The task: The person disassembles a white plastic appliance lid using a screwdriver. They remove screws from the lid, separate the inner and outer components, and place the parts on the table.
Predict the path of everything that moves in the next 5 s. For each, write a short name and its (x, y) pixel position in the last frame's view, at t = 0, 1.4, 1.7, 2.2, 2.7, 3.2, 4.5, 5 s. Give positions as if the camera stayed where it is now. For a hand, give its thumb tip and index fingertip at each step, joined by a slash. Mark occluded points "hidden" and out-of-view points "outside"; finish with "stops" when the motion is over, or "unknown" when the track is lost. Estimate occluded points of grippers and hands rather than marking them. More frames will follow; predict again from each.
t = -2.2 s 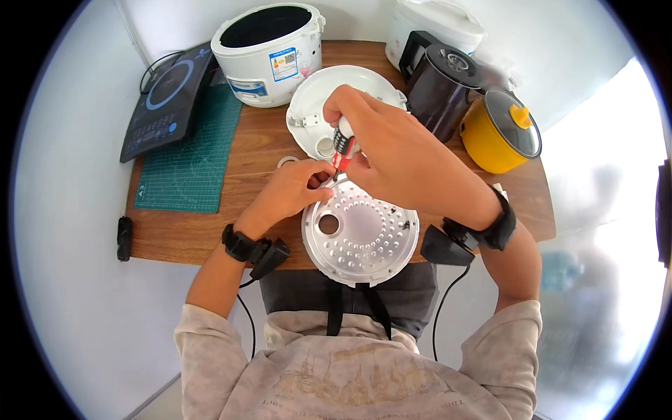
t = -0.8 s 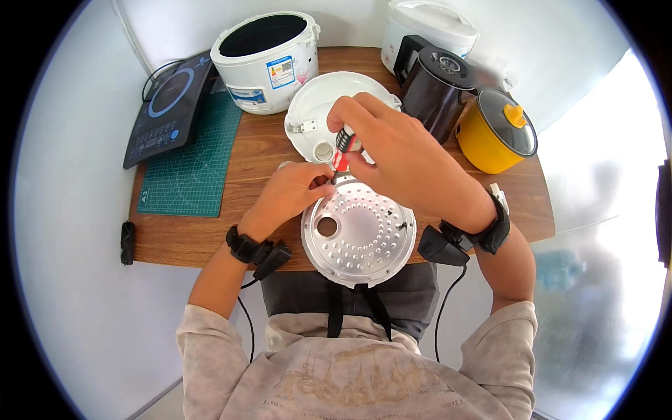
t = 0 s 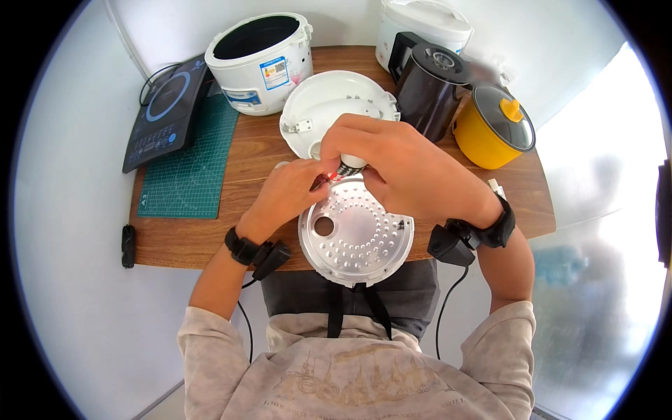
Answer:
red, white and black flag-pattern screwdriver: (344, 169) (528, 155) (502, 158) (374, 164) (377, 162) (326, 142) (283, 146) (292, 150)
round dimpled metal inner lid plate: (356, 229) (442, 207) (415, 210) (346, 219) (348, 225) (337, 222) (320, 218) (324, 218)
white plastic lid ring: (356, 231) (441, 208) (415, 211) (346, 221) (348, 226) (337, 223) (320, 219) (324, 219)
left hand: (322, 189)/(319, 177) (446, 185)/(453, 177) (380, 205)/(372, 193) (315, 224)/(298, 203) (315, 212)/(310, 194) (312, 196)/(311, 180) (294, 193)/(296, 176) (300, 192)/(301, 177)
right hand: (369, 170)/(338, 165) (537, 148)/(544, 130) (503, 155)/(513, 127) (375, 163)/(387, 128) (375, 161)/(388, 127) (321, 144)/(331, 110) (287, 151)/(272, 124) (288, 144)/(291, 122)

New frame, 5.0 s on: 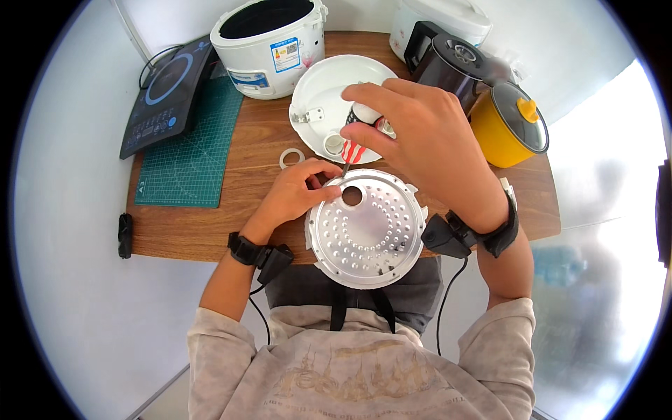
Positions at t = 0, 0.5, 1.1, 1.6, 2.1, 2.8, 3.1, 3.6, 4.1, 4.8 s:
red, white and black flag-pattern screwdriver: (356, 143) (352, 144) (382, 154) (385, 161) (381, 157) (419, 143) (407, 146) (422, 134) (433, 137) (473, 132)
round dimpled metal inner lid plate: (366, 228) (367, 229) (381, 236) (382, 235) (381, 233) (394, 234) (392, 232) (399, 232) (403, 233) (426, 227)
white plastic lid ring: (366, 229) (367, 230) (381, 238) (382, 236) (381, 234) (394, 235) (392, 233) (399, 233) (403, 235) (426, 228)
left hand: (338, 194)/(337, 174) (337, 195)/(336, 175) (352, 202)/(349, 182) (354, 201)/(354, 179) (351, 199)/(351, 176) (364, 198)/(363, 174) (362, 197)/(361, 173) (369, 196)/(367, 171) (373, 188)/(371, 172) (398, 175)/(394, 165)
right hand: (350, 133)/(355, 101) (352, 126)/(353, 90) (381, 144)/(360, 99) (386, 137)/(392, 112) (393, 145)/(399, 111) (407, 157)/(419, 113) (406, 136)/(414, 106) (425, 142)/(412, 108) (428, 146)/(428, 108) (470, 151)/(480, 105)

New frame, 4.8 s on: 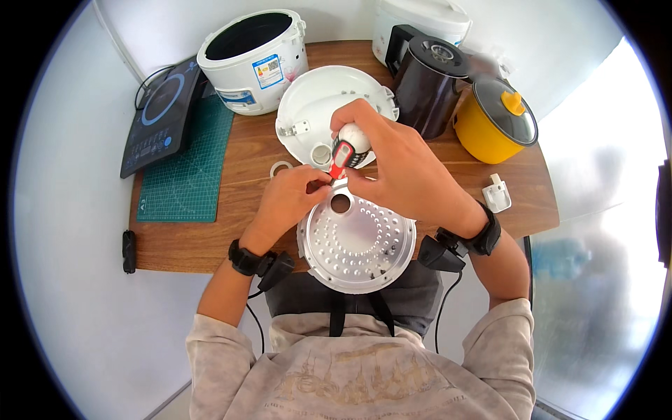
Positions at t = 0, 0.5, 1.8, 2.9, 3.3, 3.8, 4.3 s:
red, white and black flag-pattern screwdriver: (344, 153) (356, 166) (466, 217) (312, 228) (316, 218) (271, 189) (244, 184)
round dimpled metal inner lid plate: (358, 234) (361, 231) (388, 234) (308, 259) (318, 254) (299, 258) (281, 254)
white plastic lid ring: (358, 235) (361, 232) (388, 235) (308, 260) (318, 255) (299, 259) (282, 255)
left hand: (327, 191)/(326, 182) (334, 190)/(323, 185) (356, 234)/(348, 227) (273, 263)/(257, 255) (279, 245)/(268, 237) (265, 235)/(270, 214) (252, 231)/(256, 209)
right hand: (348, 169)/(344, 130) (374, 180)/(355, 147) (463, 231)/(488, 190) (308, 234)/(330, 190) (312, 224)/(331, 182) (266, 195)/(279, 155) (240, 188)/(248, 152)

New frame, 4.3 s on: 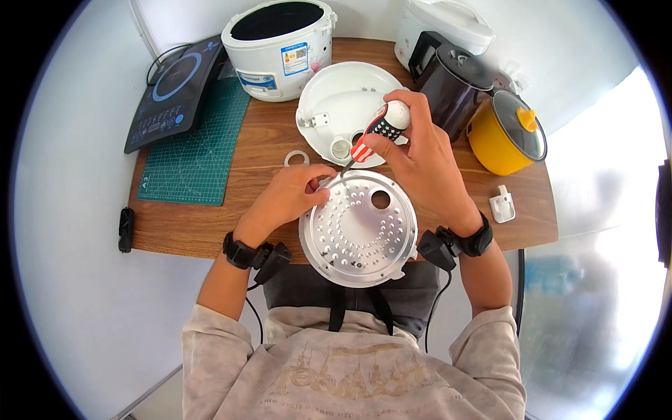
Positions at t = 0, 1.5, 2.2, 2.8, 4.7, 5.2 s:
red, white and black flag-pattern screwdriver: (375, 135) (312, 115) (353, 95) (328, 99) (389, 109) (429, 99)
round dimpled metal inner lid plate: (358, 227) (349, 220) (358, 218) (352, 216) (366, 219) (375, 216)
white plastic lid ring: (358, 228) (349, 221) (358, 219) (352, 217) (366, 220) (375, 217)
left hand: (326, 198)/(333, 176) (304, 178)/(306, 164) (327, 171)/(328, 156) (310, 165)/(312, 150) (353, 172)/(358, 153) (375, 164)/(377, 147)
right hand: (366, 138)/(389, 103) (301, 109)/(319, 87) (346, 96)/(364, 70) (327, 94)/(338, 60) (386, 115)/(389, 92) (419, 108)/(421, 80)

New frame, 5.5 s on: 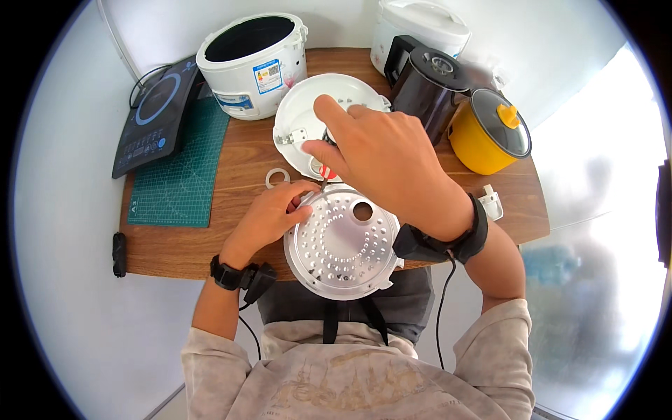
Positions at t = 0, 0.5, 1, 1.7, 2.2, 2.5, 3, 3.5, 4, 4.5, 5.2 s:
red, white and black flag-pattern screwdriver: (328, 168) (351, 159) (356, 161) (340, 192) (342, 201) (387, 190) (459, 202) (450, 207) (422, 197) (420, 196) (421, 215)
round dimpled metal inner lid plate: (342, 240) (345, 242) (347, 243) (343, 247) (345, 247) (349, 237) (349, 237) (349, 237) (350, 230) (350, 230) (356, 228)
white plastic lid ring: (342, 241) (345, 243) (347, 244) (343, 248) (345, 248) (349, 238) (349, 238) (349, 238) (350, 232) stops
left hand: (309, 213)/(315, 190) (318, 217)/(324, 195) (323, 218)/(329, 197) (317, 215)/(318, 204) (322, 212)/(318, 203) (306, 227)/(305, 216) (328, 226)/(328, 220) (336, 208)/(335, 200) (318, 207)/(309, 199) (318, 208)/(313, 195) (327, 208)/(323, 198)
right hand: (332, 154)/(334, 126) (347, 160)/(351, 128) (355, 164)/(359, 129) (346, 198)/(335, 166) (354, 213)/(339, 188) (402, 197)/(412, 154) (479, 215)/(489, 212) (461, 219)/(472, 217) (432, 215)/(442, 207) (428, 215)/(440, 197) (410, 236)/(413, 216)

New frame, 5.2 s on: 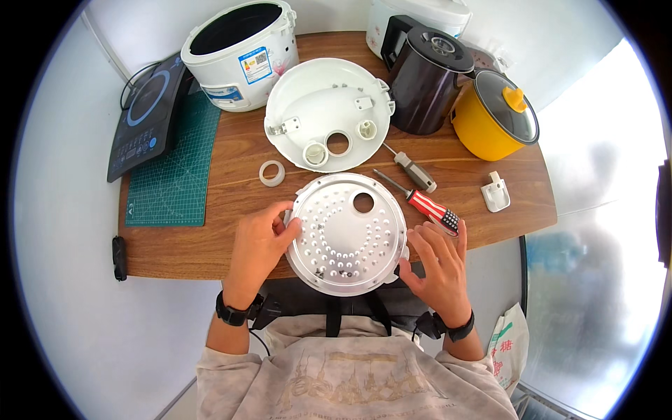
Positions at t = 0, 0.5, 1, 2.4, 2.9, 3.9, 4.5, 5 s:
round dimpled metal inner lid plate: (345, 234) (345, 233) (338, 233) (168, 211) (177, 210) (194, 207) stops
white plastic lid ring: (345, 235) (346, 235) (339, 239) (289, 241) (304, 240) (325, 245) (350, 239) (354, 238)
left hand: (297, 225)/(293, 210) (301, 229)/(295, 214) (272, 238)/(268, 222) (109, 234)/(111, 228) (125, 231)/(125, 226) (226, 266)/(220, 243) (302, 239)/(298, 221) (322, 233)/(316, 217)
right hand: (405, 258)/(410, 234) (390, 279)/(397, 250) (372, 292)/(379, 263) (242, 246)/(239, 239) (294, 245)/(298, 235) (349, 250)/(366, 250) (422, 235)/(429, 232) (429, 237)/(430, 237)

